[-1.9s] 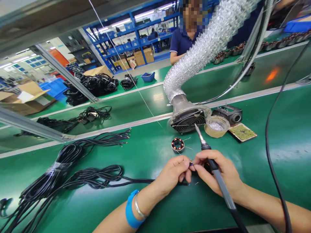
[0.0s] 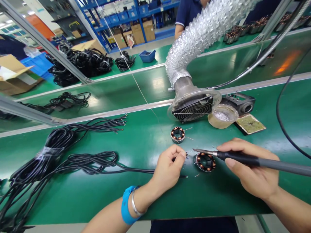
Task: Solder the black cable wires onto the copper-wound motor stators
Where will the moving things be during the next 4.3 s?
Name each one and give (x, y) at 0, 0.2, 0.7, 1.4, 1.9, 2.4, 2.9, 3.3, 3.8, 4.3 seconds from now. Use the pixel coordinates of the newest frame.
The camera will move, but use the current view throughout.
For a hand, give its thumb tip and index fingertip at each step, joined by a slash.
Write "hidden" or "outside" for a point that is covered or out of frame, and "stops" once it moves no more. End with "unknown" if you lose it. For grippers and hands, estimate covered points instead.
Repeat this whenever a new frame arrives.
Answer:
soldering iron: (253, 161) (252, 161) (249, 161) (245, 167) (248, 177) (245, 170) (215, 168) (217, 168) (220, 168) (258, 182)
copper-wound motor stator: (206, 161) (206, 161) (206, 161) (206, 161) (206, 161) (206, 161) (199, 161) (200, 160) (201, 160) (205, 160)
left hand: (185, 152)/(184, 160) (185, 152)/(184, 160) (185, 153)/(184, 161) (186, 152)/(185, 161) (186, 153)/(185, 161) (187, 153)/(186, 161) (189, 156)/(188, 162) (193, 154)/(187, 165) (189, 154)/(186, 162) (190, 156)/(187, 163)
right hand: (225, 154)/(221, 151) (224, 154)/(219, 151) (222, 155)/(218, 153) (221, 161)/(213, 157) (226, 168)/(217, 162) (222, 160)/(223, 144) (198, 153)/(190, 155) (200, 156)/(194, 157) (199, 153)/(196, 153) (233, 172)/(224, 164)

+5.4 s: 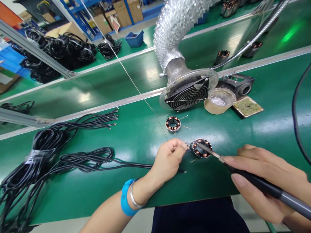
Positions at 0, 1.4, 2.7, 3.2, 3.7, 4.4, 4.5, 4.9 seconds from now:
soldering iron: (262, 186) hidden (263, 182) (269, 180) (262, 198) (272, 202) (275, 196) (267, 139)
left hand: (187, 145)/(184, 153) (189, 150)/(183, 158) (190, 149)/(187, 159) stops

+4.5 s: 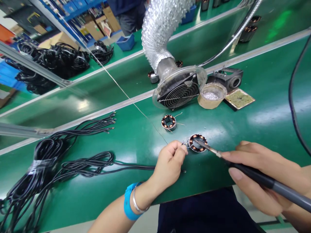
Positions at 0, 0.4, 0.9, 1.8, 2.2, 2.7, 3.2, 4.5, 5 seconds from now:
soldering iron: (262, 180) (257, 128) (227, 152) (211, 148) (210, 148) (212, 154) (228, 132) (234, 141) (236, 157)
copper-wound motor stator: (198, 144) (198, 144) (197, 143) (193, 143) (194, 146) (195, 147) (214, 177) stops
copper-wound motor stator: (169, 123) (169, 123) (169, 123) (169, 123) (169, 123) (169, 123) (169, 123) (169, 123) (186, 134)
copper-wound motor stator: (153, 77) (153, 77) (153, 77) (153, 77) (153, 77) (153, 77) (112, 90) (139, 104) (139, 104)
coiled black cable: (89, 164) (89, 164) (89, 164) (89, 165) (88, 165) (84, 168) stops
left hand: (185, 145)/(185, 155) (186, 145)/(185, 156) (187, 144)/(186, 156) (187, 142)/(188, 149) (187, 145)/(191, 148) (174, 164)/(185, 142) (115, 93)/(113, 91) (159, 122)/(155, 116) (186, 137)/(183, 128)
right hand: (234, 166)/(222, 158) (235, 120)/(237, 110) (201, 144)/(203, 142) (194, 143)/(189, 142) (193, 140)/(185, 141) (195, 145)/(189, 143) (213, 130)/(210, 128) (209, 131)/(208, 129) (210, 149)/(208, 150)

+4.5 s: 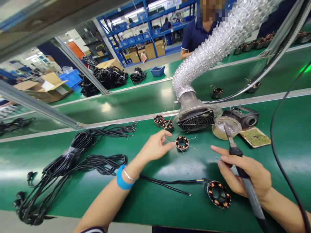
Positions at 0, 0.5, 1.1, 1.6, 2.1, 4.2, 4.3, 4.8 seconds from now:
soldering iron: (244, 177) (246, 194) hidden hidden hidden (231, 191) (232, 188) (239, 171)
copper-wound motor stator: (182, 144) (197, 158) hidden hidden hidden (210, 161) (210, 161) (208, 159)
coiled black cable: (107, 162) (107, 162) (107, 162) (107, 162) (107, 162) (102, 171) (101, 169) (111, 166)
left hand: (174, 140)/(170, 134) (197, 161)/(195, 152) (196, 173)/(191, 173) unknown
right hand: (220, 161)/(219, 158) (219, 179)/(218, 178) unknown

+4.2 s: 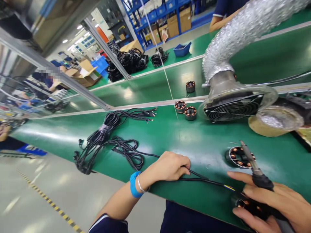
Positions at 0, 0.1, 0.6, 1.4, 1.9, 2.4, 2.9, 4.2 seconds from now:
soldering iron: (267, 194) (272, 193) (297, 177) (265, 175) (262, 177) (270, 175) (261, 175) (263, 170)
coiled black cable: (127, 146) (127, 145) (136, 144) (139, 141) stops
left hand: (188, 168)/(187, 167) (189, 159)/(187, 160) (214, 155)/(209, 155) (227, 153)/(217, 164) (226, 145)/(216, 154) (227, 149)/(223, 165) (225, 145)/(216, 152) (221, 157)/(222, 162)
right hand: (243, 203)/(244, 194) (245, 199)/(248, 189) (250, 158)/(258, 150) (239, 157)/(239, 153) (231, 161)/(235, 156) (237, 157)/(240, 151) (233, 157)/(235, 154) (234, 158)/(231, 149)

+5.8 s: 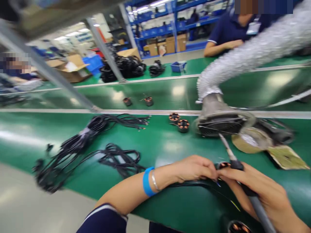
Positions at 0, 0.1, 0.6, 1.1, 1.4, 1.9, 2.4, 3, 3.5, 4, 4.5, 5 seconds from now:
soldering iron: hidden (249, 195) (258, 185) (294, 194) (293, 192) (288, 193) (284, 197) (292, 199) (287, 195) (256, 190) (250, 185) (253, 183)
coiled black cable: (121, 154) (126, 151) (131, 150) (133, 149) (135, 149) (136, 149) (136, 149) (135, 149) (135, 149) (134, 149) (136, 149) (139, 150)
left hand: (220, 178)/(216, 178) (221, 176)/(213, 176) (215, 158)/(208, 160) (210, 159)/(207, 163) (210, 160)/(206, 163) (211, 160)/(206, 164) (211, 160)/(207, 164) (212, 160)/(207, 163) (213, 160)/(208, 165) (214, 163)/(206, 169) (218, 160)/(205, 165) (217, 160)/(206, 164)

